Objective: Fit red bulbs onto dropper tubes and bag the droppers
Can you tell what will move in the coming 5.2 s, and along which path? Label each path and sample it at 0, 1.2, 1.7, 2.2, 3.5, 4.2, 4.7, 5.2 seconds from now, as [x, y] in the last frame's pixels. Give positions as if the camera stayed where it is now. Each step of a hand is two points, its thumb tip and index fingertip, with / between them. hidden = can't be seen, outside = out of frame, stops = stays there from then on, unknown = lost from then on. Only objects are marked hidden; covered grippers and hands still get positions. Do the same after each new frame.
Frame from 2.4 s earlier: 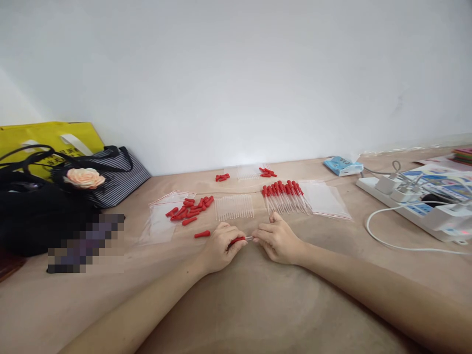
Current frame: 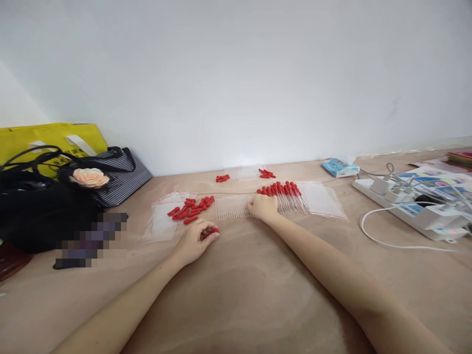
red rubber bulb: [211, 231] [236, 227] [237, 228] [238, 234] [237, 235] [257, 190] [253, 193] [251, 193]
clear dropper tube: [250, 206] [257, 225] [252, 227] [249, 233] [251, 235] [260, 201] [255, 201] [255, 203]
left hand: [219, 234]/[217, 231] [236, 230]/[239, 230] [240, 231]/[245, 229] [243, 235]/[245, 238] [242, 237]/[243, 238] [234, 233]/[231, 233] [233, 234]/[231, 234] [197, 217]/[194, 216]
right hand: [252, 203]/[256, 206] [265, 228]/[259, 226] [259, 231]/[254, 230] [258, 235]/[255, 236] [257, 240]/[255, 239] [261, 201]/[261, 199] [255, 201]/[257, 203] [253, 201]/[256, 204]

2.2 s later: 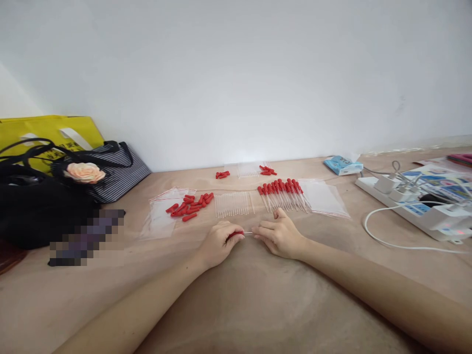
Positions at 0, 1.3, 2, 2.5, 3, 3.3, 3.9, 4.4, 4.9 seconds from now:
red rubber bulb: [237, 233] [236, 233] [258, 187] [254, 190] [252, 190] [250, 190] stops
clear dropper tube: [250, 233] [252, 235] [261, 198] [256, 199] [256, 200] [256, 201] stops
red rubber bulb: hidden hidden hidden hidden [188, 210] [191, 214] [238, 229] [237, 227] [241, 237]
clear dropper tube: hidden hidden hidden hidden [249, 198] [255, 195] [254, 226] [252, 228] [253, 236]
left hand: [243, 234]/[244, 236] [241, 235]/[242, 236] [233, 231]/[230, 231] [233, 231]/[230, 232] [195, 214]/[192, 213] [195, 215]/[191, 218] [241, 231]/[243, 228] [242, 229]/[244, 230] [244, 237]/[245, 242]
right hand: [258, 234]/[254, 235] [256, 238]/[254, 237] [261, 199]/[261, 196] [255, 199]/[257, 200] [252, 199]/[256, 202] [263, 201]/[262, 200] [264, 230]/[257, 229] [261, 233]/[254, 232] [262, 234]/[258, 237]

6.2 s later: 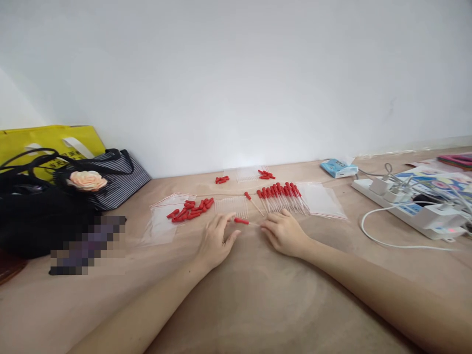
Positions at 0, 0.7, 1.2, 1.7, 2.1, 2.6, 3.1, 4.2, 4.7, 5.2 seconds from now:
red rubber bulb: [241, 221] [254, 194] [259, 194] hidden hidden hidden hidden hidden hidden hidden
clear dropper tube: [256, 225] [257, 203] hidden hidden hidden hidden hidden hidden hidden hidden
red rubber bulb: hidden hidden hidden [193, 204] [197, 200] [232, 234] [233, 234] [234, 238] stops
clear dropper tube: hidden hidden hidden [244, 207] [241, 206] [252, 204] [250, 226] [248, 237] stops
left hand: [236, 231]/[236, 219] [234, 233]/[234, 226] [227, 227]/[225, 221] [204, 203]/[196, 207] [201, 199]/[195, 204] [231, 237]/[229, 237] [238, 236]/[242, 237] [239, 239]/[239, 242] [241, 241]/[241, 245] [242, 241]/[242, 243]
right hand: [265, 228]/[262, 229] [255, 204]/[259, 203] [258, 205]/[263, 203] [245, 204]/[252, 207] [242, 204]/[247, 205] [256, 209]/[258, 211] [261, 230]/[253, 229] [258, 239]/[250, 239] [255, 239]/[251, 242] [251, 238]/[248, 242]

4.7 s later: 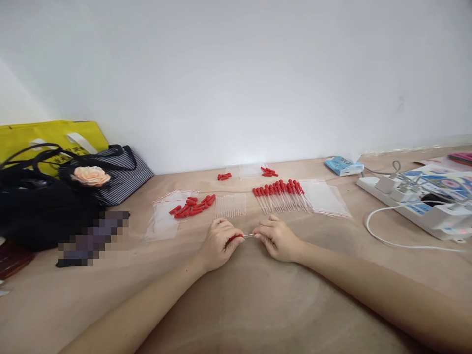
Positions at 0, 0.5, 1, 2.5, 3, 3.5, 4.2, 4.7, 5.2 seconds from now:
red rubber bulb: [237, 236] [238, 235] [246, 215] hidden [255, 191] stops
clear dropper tube: [250, 235] [250, 234] [259, 219] hidden [261, 204] stops
red rubber bulb: hidden hidden hidden hidden [193, 195] [207, 208] [236, 234] [237, 224] [238, 224]
clear dropper tube: hidden hidden hidden [242, 206] [263, 209] [280, 211] [266, 220] [253, 217] [251, 222]
left hand: [242, 238]/[243, 241] [244, 238]/[244, 240] [239, 233]/[237, 217] [237, 230]/[237, 227] [191, 192]/[195, 194] unknown
right hand: [257, 235]/[253, 239] [253, 235]/[250, 238] [262, 220]/[261, 223] [244, 203]/[247, 199] [261, 205]/[263, 211] [278, 212]/[276, 214] [272, 224]/[267, 224] [260, 221]/[254, 221] [259, 227]/[251, 225]

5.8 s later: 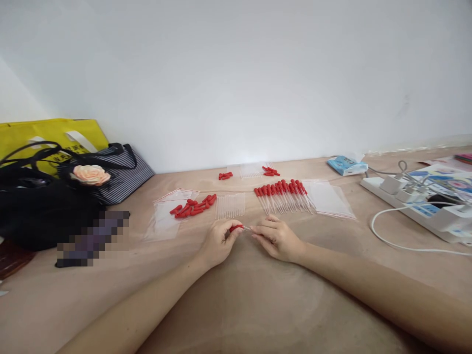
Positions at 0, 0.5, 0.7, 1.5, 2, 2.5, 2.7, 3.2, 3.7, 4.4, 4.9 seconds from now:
red rubber bulb: [237, 227] [242, 238] [242, 234] [240, 233] [247, 210] [261, 189] [260, 189] [261, 189] hidden hidden hidden
clear dropper tube: [249, 229] [253, 236] [253, 234] [254, 232] [260, 217] [264, 198] [263, 198] hidden hidden hidden hidden
red rubber bulb: hidden hidden hidden hidden hidden hidden hidden hidden hidden [204, 191] [231, 216]
clear dropper tube: hidden hidden hidden hidden hidden hidden hidden hidden [241, 204] [274, 214] [264, 209]
left hand: [242, 229]/[244, 231] [249, 239]/[248, 242] [249, 237]/[249, 240] [247, 236]/[247, 234] [239, 232]/[234, 215] [239, 233]/[239, 224] [240, 233]/[240, 225] [240, 232]/[242, 230] [232, 222]/[230, 223] [208, 197]/[208, 196] [229, 220]/[227, 216]
right hand: [257, 237]/[248, 234] [257, 237]/[252, 239] [256, 235]/[251, 236] [260, 232]/[259, 233] [265, 219]/[266, 222] [264, 196]/[264, 193] [264, 198]/[265, 194] [257, 200]/[257, 200] [245, 203]/[247, 200] [270, 207]/[273, 213] [272, 212]/[268, 215]

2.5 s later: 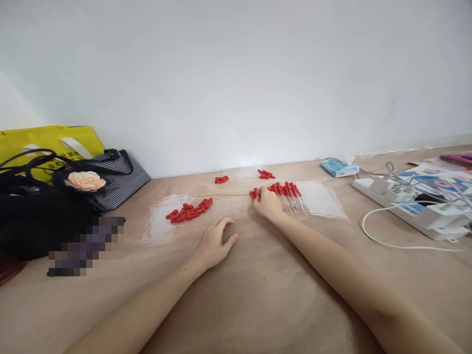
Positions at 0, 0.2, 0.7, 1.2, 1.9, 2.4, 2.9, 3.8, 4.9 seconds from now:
red rubber bulb: hidden hidden hidden hidden [200, 195] [226, 219] [233, 236] [236, 227] [238, 241]
clear dropper tube: hidden hidden hidden [237, 207] [268, 216] [259, 211] [254, 224] [249, 228] [250, 239]
left hand: [234, 235]/[234, 226] [235, 235]/[235, 228] [235, 235]/[237, 233] [227, 225]/[226, 226] [204, 200]/[204, 199] [224, 222]/[222, 219] [238, 239]/[239, 232] [240, 229]/[242, 233] [244, 242]/[244, 246]
right hand: [259, 198]/[259, 195] [259, 201]/[260, 197] [252, 203]/[252, 202] [240, 206]/[243, 203] [264, 209]/[267, 215] [266, 214]/[263, 217] [263, 227]/[260, 228] [258, 232]/[255, 234] [256, 238]/[252, 242]

